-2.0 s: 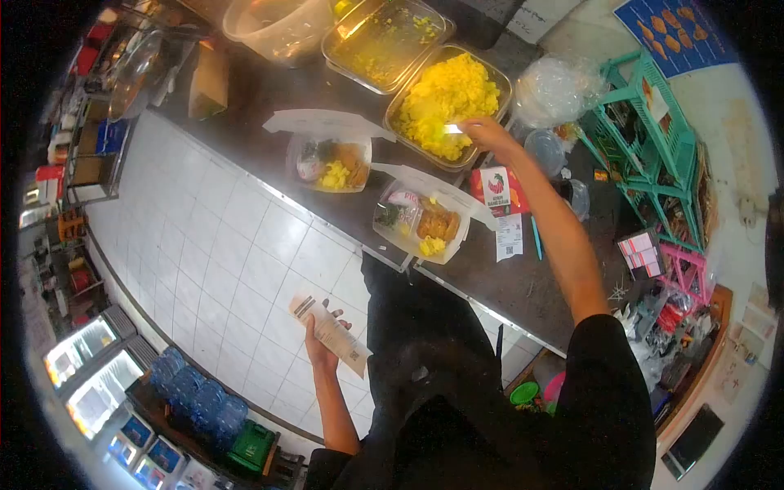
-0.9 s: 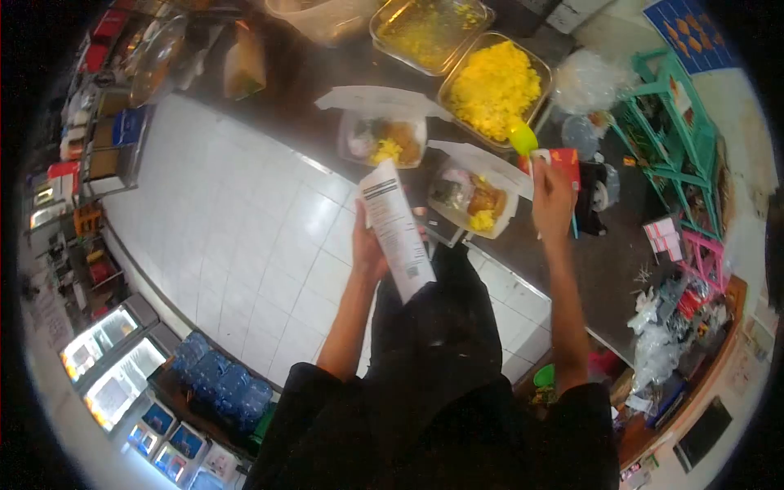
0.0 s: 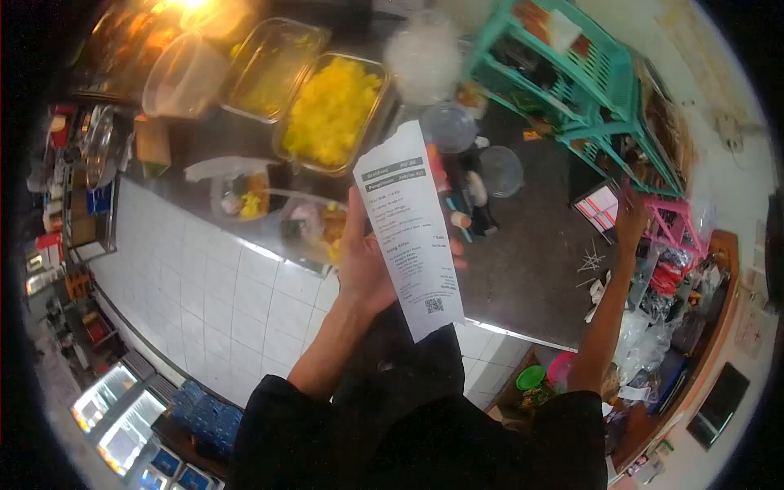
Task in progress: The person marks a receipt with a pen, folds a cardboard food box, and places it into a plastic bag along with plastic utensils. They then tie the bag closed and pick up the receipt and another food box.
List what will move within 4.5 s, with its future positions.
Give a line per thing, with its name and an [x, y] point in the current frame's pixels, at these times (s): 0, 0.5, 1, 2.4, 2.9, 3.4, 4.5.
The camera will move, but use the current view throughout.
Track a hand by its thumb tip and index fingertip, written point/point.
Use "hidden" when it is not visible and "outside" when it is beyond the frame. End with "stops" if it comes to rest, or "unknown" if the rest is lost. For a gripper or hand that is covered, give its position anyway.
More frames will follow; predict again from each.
long paper receipt: [409, 230] [584, 229] [563, 249] [179, 307] [267, 286] [456, 278] [460, 281]
teal pen: [459, 219] [459, 219] [459, 219] [459, 219] [459, 219] [512, 278] [523, 273]
left hand: [345, 187]/[442, 180] [548, 180]/[581, 190] [519, 212]/[556, 218] [155, 297]/[180, 273] [265, 288]/[276, 277] [458, 282]/[447, 253] [465, 311]/[457, 276]
right hand: [621, 193]/[625, 188] [637, 194]/[646, 179] [644, 167]/[648, 163] [320, 242]/[322, 237] [406, 258]/[416, 250] [506, 280]/[511, 279] [517, 274]/[521, 260]

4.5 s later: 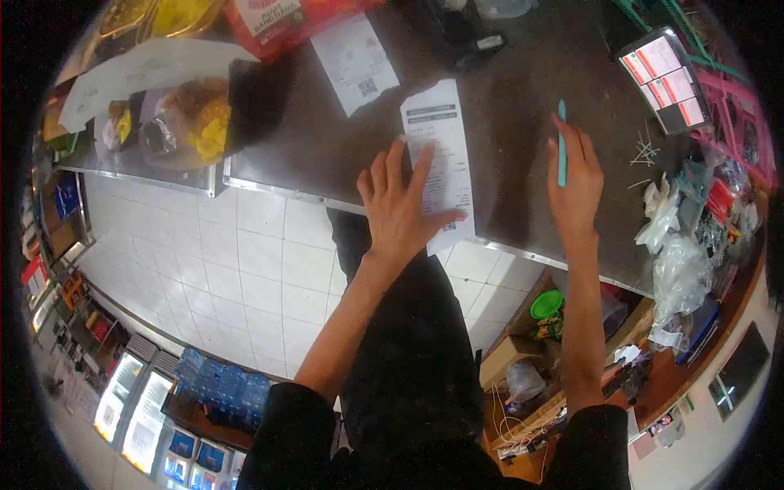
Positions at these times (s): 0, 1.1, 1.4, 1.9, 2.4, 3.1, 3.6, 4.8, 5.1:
long paper receipt: [441, 162] [100, 144] [102, 117] [102, 124] stops
orange cardboard food box: [184, 120] [184, 120] [196, 115] [224, 158] [193, 150] [189, 140] [210, 138] [199, 131] [202, 129]
teal pen: [562, 143] [538, 66] stops
left hand: [456, 219]/[432, 149] [93, 156]/[86, 147] [91, 134]/[77, 131] [159, 162]/[166, 147] [109, 239]/[121, 213] [109, 214]/[113, 198] [128, 210]/[128, 201] [124, 179]/[122, 153] [124, 172]/[129, 152]
right hand: [552, 141]/[557, 113] [152, 63]/[166, 14] [175, 74]/[197, 61] [121, 231]/[126, 194] [158, 235]/[162, 209] [171, 221]/[171, 197] [210, 220]/[197, 193] [185, 138]/[200, 92] [188, 124]/[204, 89]

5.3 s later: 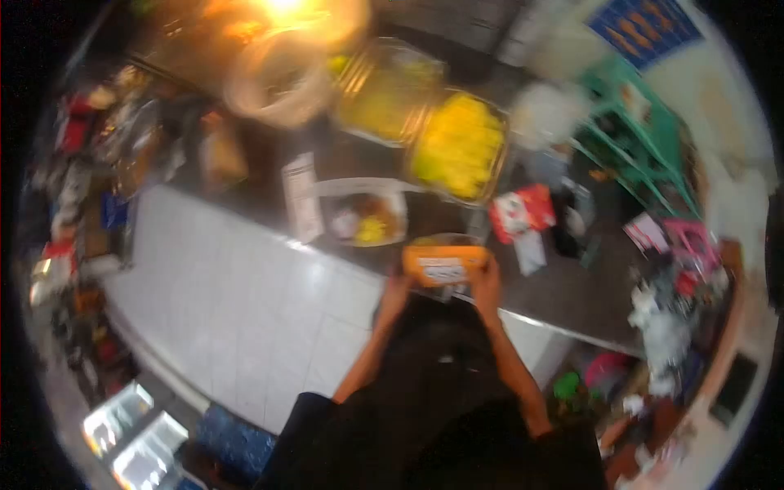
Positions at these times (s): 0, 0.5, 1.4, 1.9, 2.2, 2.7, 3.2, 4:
left hand: [412, 275]/[410, 270] [411, 275]/[401, 256] [413, 273]/[408, 262] [410, 274]/[409, 268] [421, 272]/[399, 259] [446, 280]/[444, 235] [450, 280]/[446, 233] [462, 289]/[461, 250]
right hand: [475, 266]/[486, 253] [477, 270]/[493, 253] [478, 270]/[496, 257] [483, 265]/[484, 256] [477, 267]/[480, 257] [458, 261]/[458, 233] [552, 248]/[561, 238] [582, 263]/[580, 262]

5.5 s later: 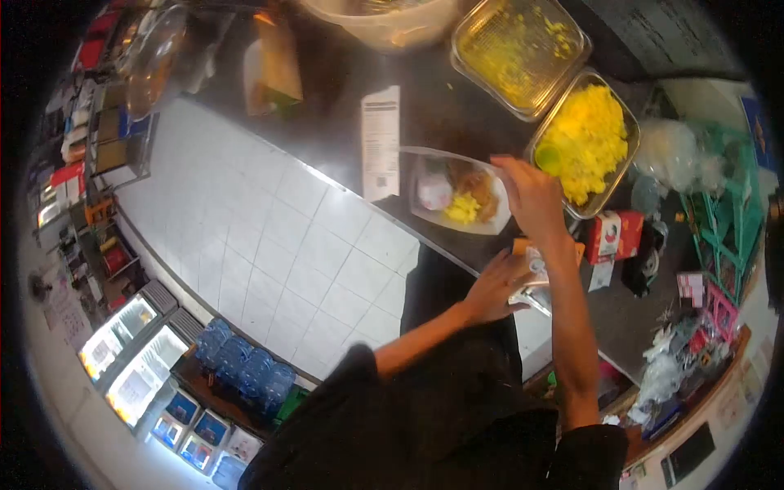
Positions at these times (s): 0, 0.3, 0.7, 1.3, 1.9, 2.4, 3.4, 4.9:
orange cardboard food box: [457, 192] [467, 207] [457, 221] [451, 219] [450, 215] [456, 203] [464, 207] [465, 201]
left hand: [525, 302]/[533, 270] [435, 204]/[424, 190] [407, 262]/[410, 239] [418, 265]/[419, 257] [403, 252]/[409, 250] [434, 203]/[416, 192] [414, 215]/[408, 182] [424, 208]/[409, 185]
right hand: [501, 174]/[498, 140] [483, 258]/[480, 233] [485, 278]/[484, 264] [476, 279]/[470, 267] [485, 283]/[488, 273] [490, 218]/[503, 212] [492, 237]/[505, 222] [487, 229]/[514, 199]

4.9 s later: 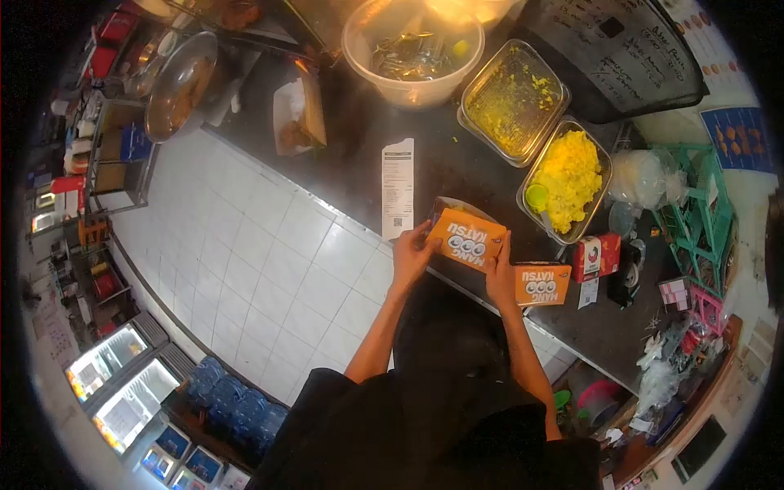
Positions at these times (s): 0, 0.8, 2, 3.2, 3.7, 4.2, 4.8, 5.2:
orange cardboard food box: [468, 238] [448, 236] [440, 241] [467, 231] [481, 241] [468, 235] [482, 243] [476, 244]
left hand: [439, 242]/[425, 224] [435, 240]/[415, 214] [430, 247]/[416, 240] [456, 258]/[472, 205] [463, 257]/[488, 212] [448, 259]/[473, 214] [474, 270]/[479, 231] [469, 271]/[474, 237]
right hand: [491, 258]/[511, 232] [454, 241]/[455, 201] [422, 239]/[420, 224] [475, 227]/[486, 208] [632, 292]/[631, 291] [633, 314]/[630, 309] [604, 339]/[602, 336] [494, 226]/[492, 218]

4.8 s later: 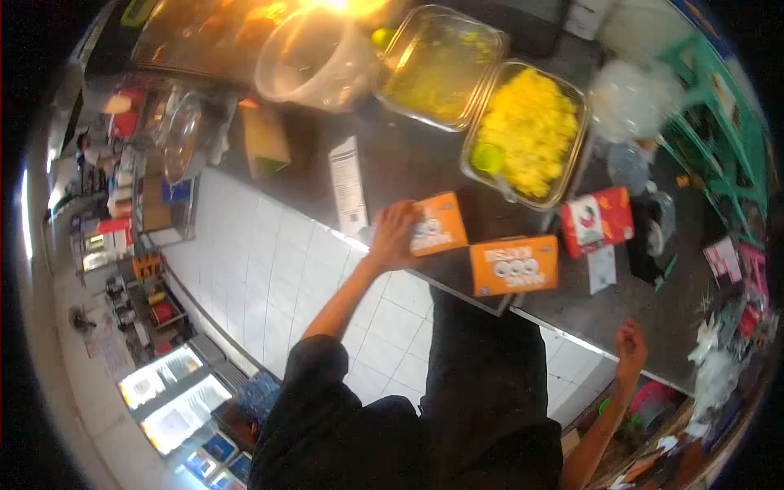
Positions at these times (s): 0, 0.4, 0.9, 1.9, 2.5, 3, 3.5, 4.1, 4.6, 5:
long paper receipt: [348, 186] [348, 186] [348, 186] [520, 275] hidden hidden hidden hidden hidden hidden
orange cardboard food box: [430, 225] [414, 226] [417, 225] hidden hidden hidden hidden hidden hidden hidden
left hand: [429, 257]/[419, 212] [419, 258]/[415, 219] [416, 256]/[417, 212] [509, 294]/[522, 266] unknown
right hand: [624, 333]/[622, 330] [421, 202]/[423, 194] [410, 222]/[436, 187] [561, 350]/[569, 310] unknown

